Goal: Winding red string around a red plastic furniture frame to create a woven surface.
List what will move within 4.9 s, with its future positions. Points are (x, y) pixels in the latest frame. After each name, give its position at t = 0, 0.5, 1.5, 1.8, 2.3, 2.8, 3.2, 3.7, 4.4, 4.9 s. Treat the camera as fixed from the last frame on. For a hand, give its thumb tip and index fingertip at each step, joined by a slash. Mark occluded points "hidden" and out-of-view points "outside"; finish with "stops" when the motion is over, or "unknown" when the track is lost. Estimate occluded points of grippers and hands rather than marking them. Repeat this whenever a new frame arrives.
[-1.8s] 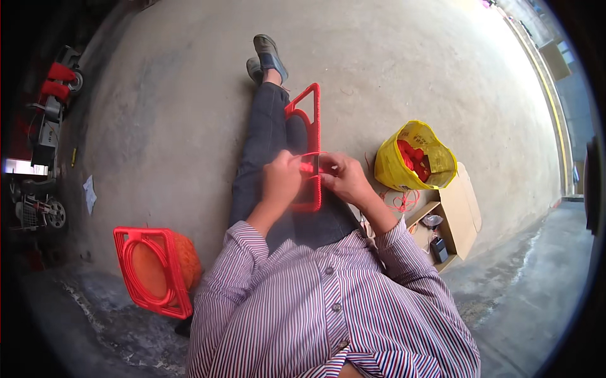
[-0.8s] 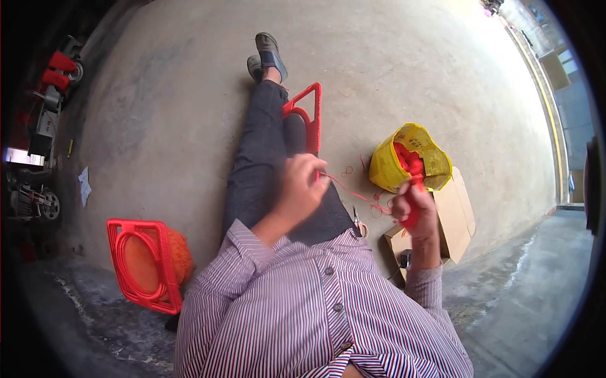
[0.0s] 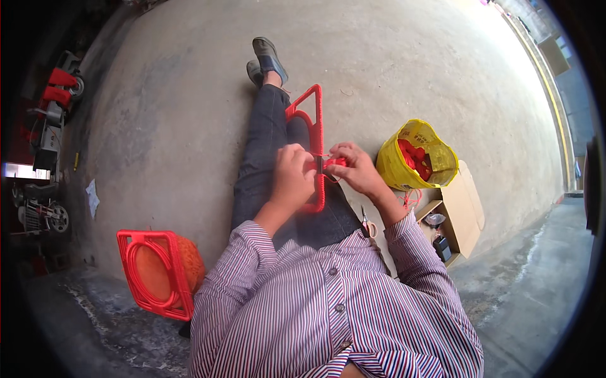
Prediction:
red plastic frame: (315, 142) (315, 147) (316, 138) (314, 147) (320, 139) (309, 145) (302, 152) (314, 145) stops
bundle of red string: (331, 164) (420, 266) (325, 156) (433, 176) (378, 187) (299, 176) (312, 159) (363, 248) (317, 178) (418, 129)
left hand: (309, 168)/(309, 155) (313, 169)/(318, 159) (314, 148)/(316, 159) (312, 157)/(310, 155) (354, 190)/(349, 169) (292, 173)/(301, 170) (296, 168)/(292, 155) (311, 166)/(316, 158) (306, 166)/(297, 172) (306, 148)/(309, 155)
right hand: (329, 171)/(330, 166) (436, 288)/(430, 264) (330, 166)/(332, 154) (443, 167)/(427, 155) (390, 182)/(376, 180) (329, 165)/(327, 162) (319, 165)/(321, 159) (370, 248)/(375, 234) (326, 180)/(322, 173) (428, 130)/(410, 126)

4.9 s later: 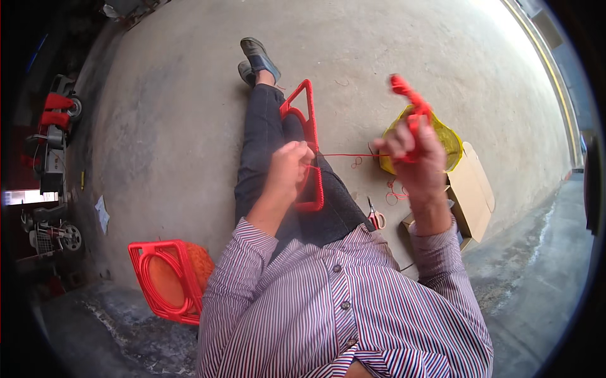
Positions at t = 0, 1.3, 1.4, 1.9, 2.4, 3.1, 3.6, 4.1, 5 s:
red plastic frame: (311, 140) (309, 144) (309, 145) (317, 150) (319, 153) (312, 152) stops
bundle of red string: (415, 118) (302, 174) (312, 166) (447, 160) (351, 193) (323, 181) (300, 174) (467, 150) (294, 169)
left hand: (304, 145)/(309, 153) (291, 172)/(292, 169) (305, 166)/(303, 165) (317, 175)/(322, 164) (318, 179)/(323, 168) (306, 170)/(301, 180) (300, 162)/(297, 168) (307, 160)/(308, 157) (292, 165)/(296, 153)
right hand: (426, 119)/(407, 116) (325, 161)/(324, 159) (319, 174)/(322, 169) (449, 144)/(448, 136) (341, 197)/(338, 187) (325, 188)/(320, 176) (322, 181)/(321, 169) (475, 147)/(461, 158) (355, 160)/(347, 167)

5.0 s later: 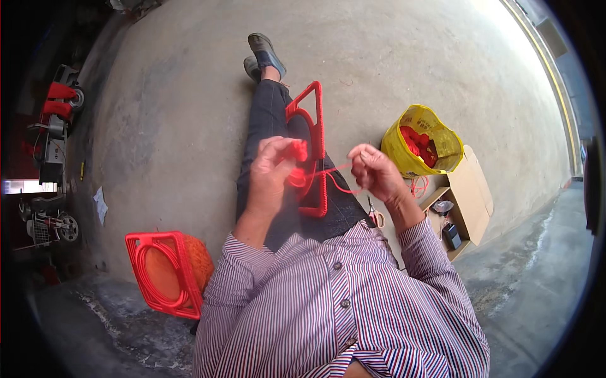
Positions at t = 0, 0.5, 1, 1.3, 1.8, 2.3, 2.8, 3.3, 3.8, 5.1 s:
bundle of red string: (297, 162) (345, 155) (465, 256) (420, 203) (301, 168) (325, 150) (407, 140) (432, 191) (345, 194) (387, 222)
left hand: (295, 158)/(300, 146) (307, 165)/(304, 151) (318, 169)/(322, 158) (318, 160)/(314, 157) (298, 152)/(297, 165) (314, 154)/(314, 165) (309, 157)/(309, 160) (316, 165)/(316, 157) (352, 197)/(351, 179) (318, 167)/(324, 161)
right hand: (358, 155)/(349, 163) (352, 153)/(354, 154) (478, 281)/(470, 238) (423, 217)/(413, 193) (323, 175)/(324, 163) (344, 154)/(341, 152) (432, 119)/(422, 119) (442, 171)/(439, 171) (353, 178)/(337, 181) (403, 198)/(385, 195)

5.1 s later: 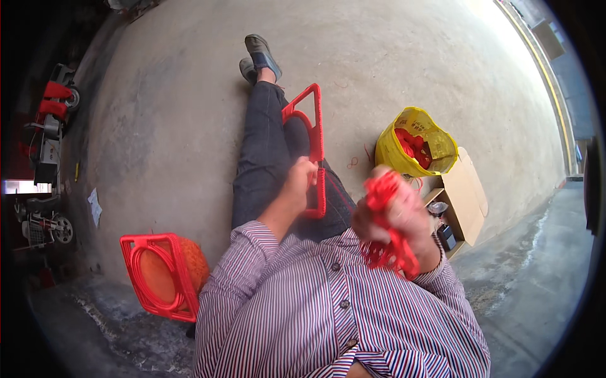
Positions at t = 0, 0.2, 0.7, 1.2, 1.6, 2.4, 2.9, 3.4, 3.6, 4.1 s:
bundle of red string: (386, 222) (456, 230) (319, 182) (333, 148) (531, 166) (314, 177) (333, 162) (447, 157) (350, 180) (370, 179)
left hand: (314, 169)/(319, 162) (315, 170)/(317, 158) (292, 167)/(293, 170) (298, 146)/(307, 153) (309, 156)/(309, 149) (308, 170)/(315, 159) (307, 170)/(304, 159) (318, 174)/(325, 164) (318, 180)/(325, 169) (318, 177)/(321, 167)
right hand: (402, 198)/(383, 196) (476, 232)/(471, 193) (333, 189)/(331, 180) (344, 155)/(339, 148) (536, 161)/(527, 167) (342, 185)/(327, 197) (329, 175)/(331, 173) (445, 152)/(443, 143) (352, 173)/(350, 168) (362, 186)/(363, 179)

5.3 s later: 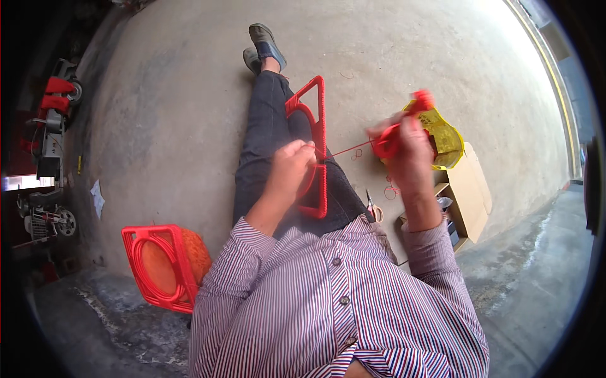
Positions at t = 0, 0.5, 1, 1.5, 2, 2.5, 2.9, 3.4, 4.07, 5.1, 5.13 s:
bundle of red string: (401, 126) (462, 173) (347, 185) (317, 173) (388, 158) (484, 243) (326, 173) (352, 141) (352, 166) (302, 161) (306, 170)
left hand: (312, 148)/(312, 155) (315, 164)/(319, 151) (336, 177)/(341, 165) (311, 173)/(312, 166) (319, 164)/(323, 156) (315, 160)/(316, 142) (309, 168)/(302, 177) (319, 146)/(316, 160) (317, 159)/(323, 150) (290, 159)/(297, 150) (290, 168)/(300, 161)
right hand: (404, 119)/(390, 118) (464, 166)/(456, 170) (359, 179)/(340, 201) (325, 181)/(321, 175) (436, 144)/(419, 146) (495, 264)/(497, 212) (332, 182)/(331, 174) (368, 134)/(363, 127) (341, 154)/(342, 159) (365, 153)/(351, 160) (358, 152)/(347, 158)

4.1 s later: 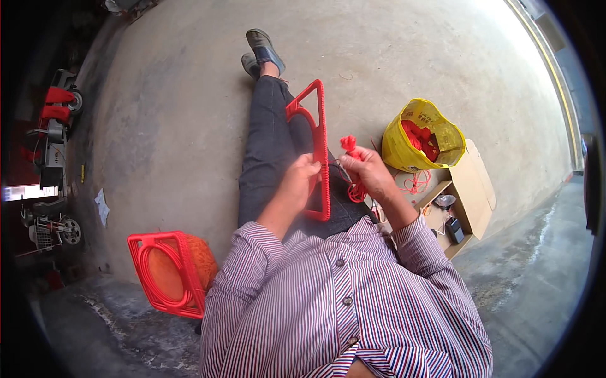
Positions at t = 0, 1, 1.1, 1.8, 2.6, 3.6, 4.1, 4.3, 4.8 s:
bundle of red string: (353, 168) (304, 165) (307, 175) (368, 121) (407, 178) (445, 129) (356, 161) (363, 178) (359, 178)
left hand: (319, 162)/(324, 153) (291, 164)/(298, 155) (292, 173)/(302, 166) (318, 167)/(320, 156) (319, 157)/(316, 153) (311, 160)/(309, 154) (320, 165)/(324, 158) stops
right hand: (342, 156)/(343, 162) (366, 155)/(352, 163) (359, 155)/(348, 161) (392, 126)/(382, 121) (411, 191)/(409, 163) (464, 109)/(448, 108) (343, 157)/(346, 166) (348, 174)/(354, 181) (348, 178)/(350, 182)

